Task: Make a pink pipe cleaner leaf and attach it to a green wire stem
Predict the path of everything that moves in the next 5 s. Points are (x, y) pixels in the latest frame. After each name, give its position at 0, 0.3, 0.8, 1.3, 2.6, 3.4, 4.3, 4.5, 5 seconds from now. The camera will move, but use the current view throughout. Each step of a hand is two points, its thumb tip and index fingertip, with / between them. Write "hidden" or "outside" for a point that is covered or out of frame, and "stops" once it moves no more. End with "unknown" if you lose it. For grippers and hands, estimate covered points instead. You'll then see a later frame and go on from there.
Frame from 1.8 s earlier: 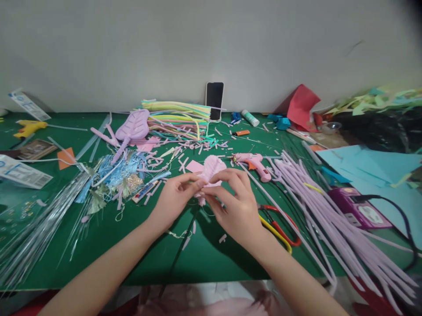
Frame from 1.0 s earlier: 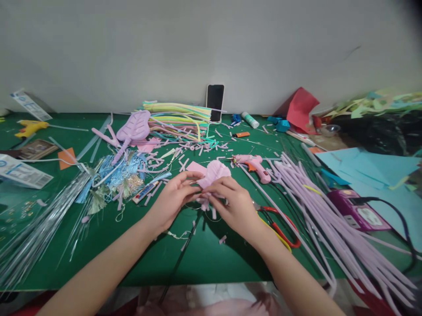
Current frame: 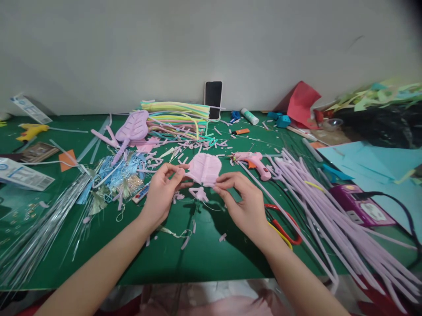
pink pipe cleaner leaf on green wire stem: (204, 169) (210, 172) (214, 175) (214, 169) (196, 160) (224, 155) (223, 152) (222, 156) (200, 155)
left hand: (188, 169)/(182, 174) (206, 191)/(200, 173) (193, 174)/(196, 172) (191, 167)/(194, 169) (197, 179)/(193, 198) (200, 182)/(196, 199) (203, 188)/(199, 204) (204, 189)/(201, 202) (195, 179)/(193, 197)
right hand: (218, 187)/(218, 192) (217, 189)/(215, 192) (238, 175)/(237, 175) (203, 190)/(200, 190) (225, 181)/(220, 182) (224, 181)/(219, 182) (208, 180)/(208, 181) (210, 180)/(209, 186) (220, 183)/(219, 191)

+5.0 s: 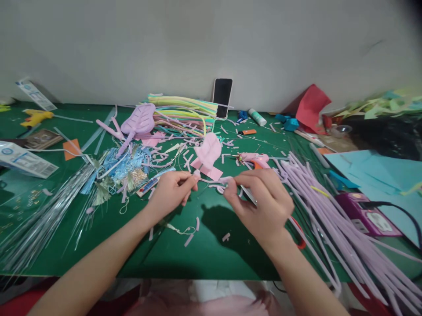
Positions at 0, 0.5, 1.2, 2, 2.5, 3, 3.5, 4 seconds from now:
pink pipe cleaner leaf on green wire stem: (208, 153) (232, 151) (221, 141) (241, 140) (227, 130) (231, 136) (212, 128) (215, 137)
left hand: (203, 176)/(199, 194) (210, 184)/(208, 198) (203, 174)/(201, 188) (211, 182)/(211, 198) (207, 177)/(209, 193) (210, 178)/(211, 193) (200, 168)/(204, 180) (198, 167)/(203, 180)
right hand: (229, 182)/(228, 190) (214, 179)/(214, 180) (228, 180)/(229, 191) (218, 169)/(217, 176) (212, 176)/(212, 169) (217, 177)/(211, 175) (239, 164)/(248, 155) (216, 174)/(213, 170)

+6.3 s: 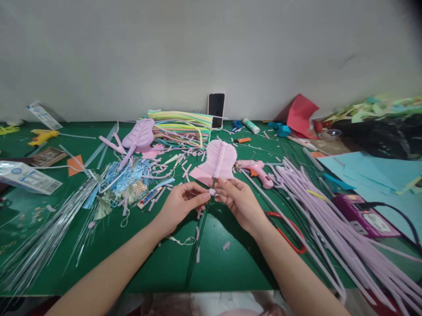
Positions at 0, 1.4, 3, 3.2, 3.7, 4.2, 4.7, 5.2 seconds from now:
pink pipe cleaner leaf on green wire stem: (218, 163) (217, 148) (237, 151) (237, 152) (227, 152) (230, 158) (234, 158) (225, 152)
left hand: (212, 195)/(208, 198) (209, 190)/(206, 199) (212, 194)/(208, 204) (212, 194)/(208, 205) (211, 193)/(208, 203) (211, 193)/(208, 206) (212, 200)/(209, 208) (208, 187)/(210, 198)
right hand: (219, 179)/(215, 180) (212, 188)/(210, 189) (214, 188)/(213, 187) (213, 188)/(215, 188) (217, 184)/(215, 184) (220, 185)/(220, 187) (219, 187)/(220, 190) (227, 182)/(226, 178)

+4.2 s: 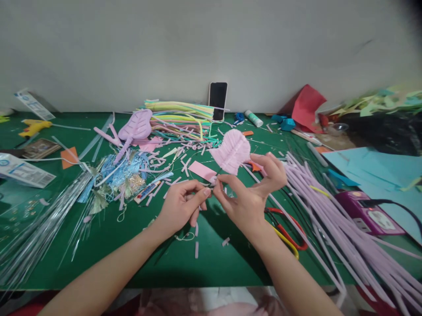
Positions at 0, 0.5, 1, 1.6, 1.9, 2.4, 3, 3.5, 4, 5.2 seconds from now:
pink pipe cleaner leaf on green wire stem: (231, 152) (236, 152) (227, 145) (225, 145) (234, 141) (237, 144) (227, 142) (235, 154) (229, 148) (236, 155)
left hand: (211, 189)/(207, 201) (211, 196)/(208, 204) (208, 182)/(209, 194) (204, 179)/(207, 191) (205, 181)/(205, 197) (209, 184)/(206, 196) (210, 185)/(206, 195) (209, 192)/(206, 207) (207, 186)/(206, 197) (211, 189)/(208, 202)
right hand: (221, 180)/(221, 182) (219, 182)/(221, 186) (229, 178)/(227, 173) (222, 182)/(220, 178) (226, 173)/(223, 168) (211, 191)/(208, 188) (211, 183)/(212, 182) (213, 174)/(210, 178) (227, 174)/(227, 171) (217, 185)/(220, 189)

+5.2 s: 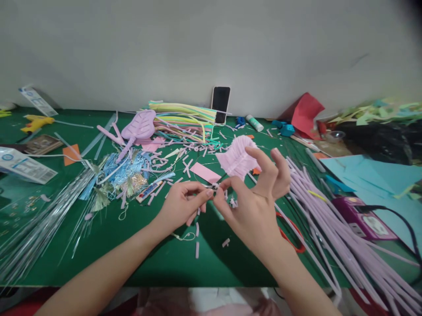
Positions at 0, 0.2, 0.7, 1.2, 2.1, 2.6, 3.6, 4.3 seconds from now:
pink pipe cleaner leaf on green wire stem: (239, 158) (233, 158) (230, 152) (217, 151) (229, 147) (220, 141) (227, 136) (230, 146)
scissors with red and yellow handles: (285, 230) (285, 230) (285, 230) (285, 230) (285, 230) (264, 219) (264, 196) (239, 193)
short curled pink pipe cleaner piece: (215, 187) (214, 186) (213, 184) (220, 200) (236, 234) stops
left hand: (214, 190)/(210, 202) (213, 192)/(209, 203) (209, 189)/(204, 201) (203, 182)/(201, 194) (211, 186)/(207, 203) (202, 175)/(206, 186) (197, 178)/(202, 182) (201, 184)/(201, 185)
right hand: (220, 186)/(223, 190) (220, 180)/(219, 183) (219, 172)/(215, 178) unknown

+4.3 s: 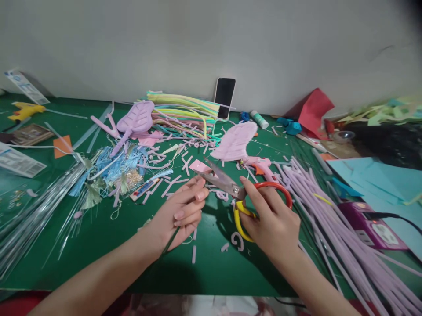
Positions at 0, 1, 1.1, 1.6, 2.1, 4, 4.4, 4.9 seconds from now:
pink pipe cleaner leaf on green wire stem: (235, 143) (236, 147) (236, 147) (225, 136) (222, 110) (258, 125) (238, 129) (237, 137)
scissors with red and yellow handles: (243, 197) (243, 197) (243, 196) (251, 207) hidden hidden (270, 206) (251, 198)
left hand: (200, 184)/(201, 186) (203, 186)/(203, 189) (203, 185)/(204, 187) (199, 177)/(204, 176) (195, 174)/(198, 166) (206, 192)/(209, 181) (205, 188)/(209, 174) (209, 190)/(207, 184)
right hand: (245, 200)/(241, 180) (244, 197)/(239, 181) (243, 196)/(240, 181) (241, 220)/(250, 202) unknown

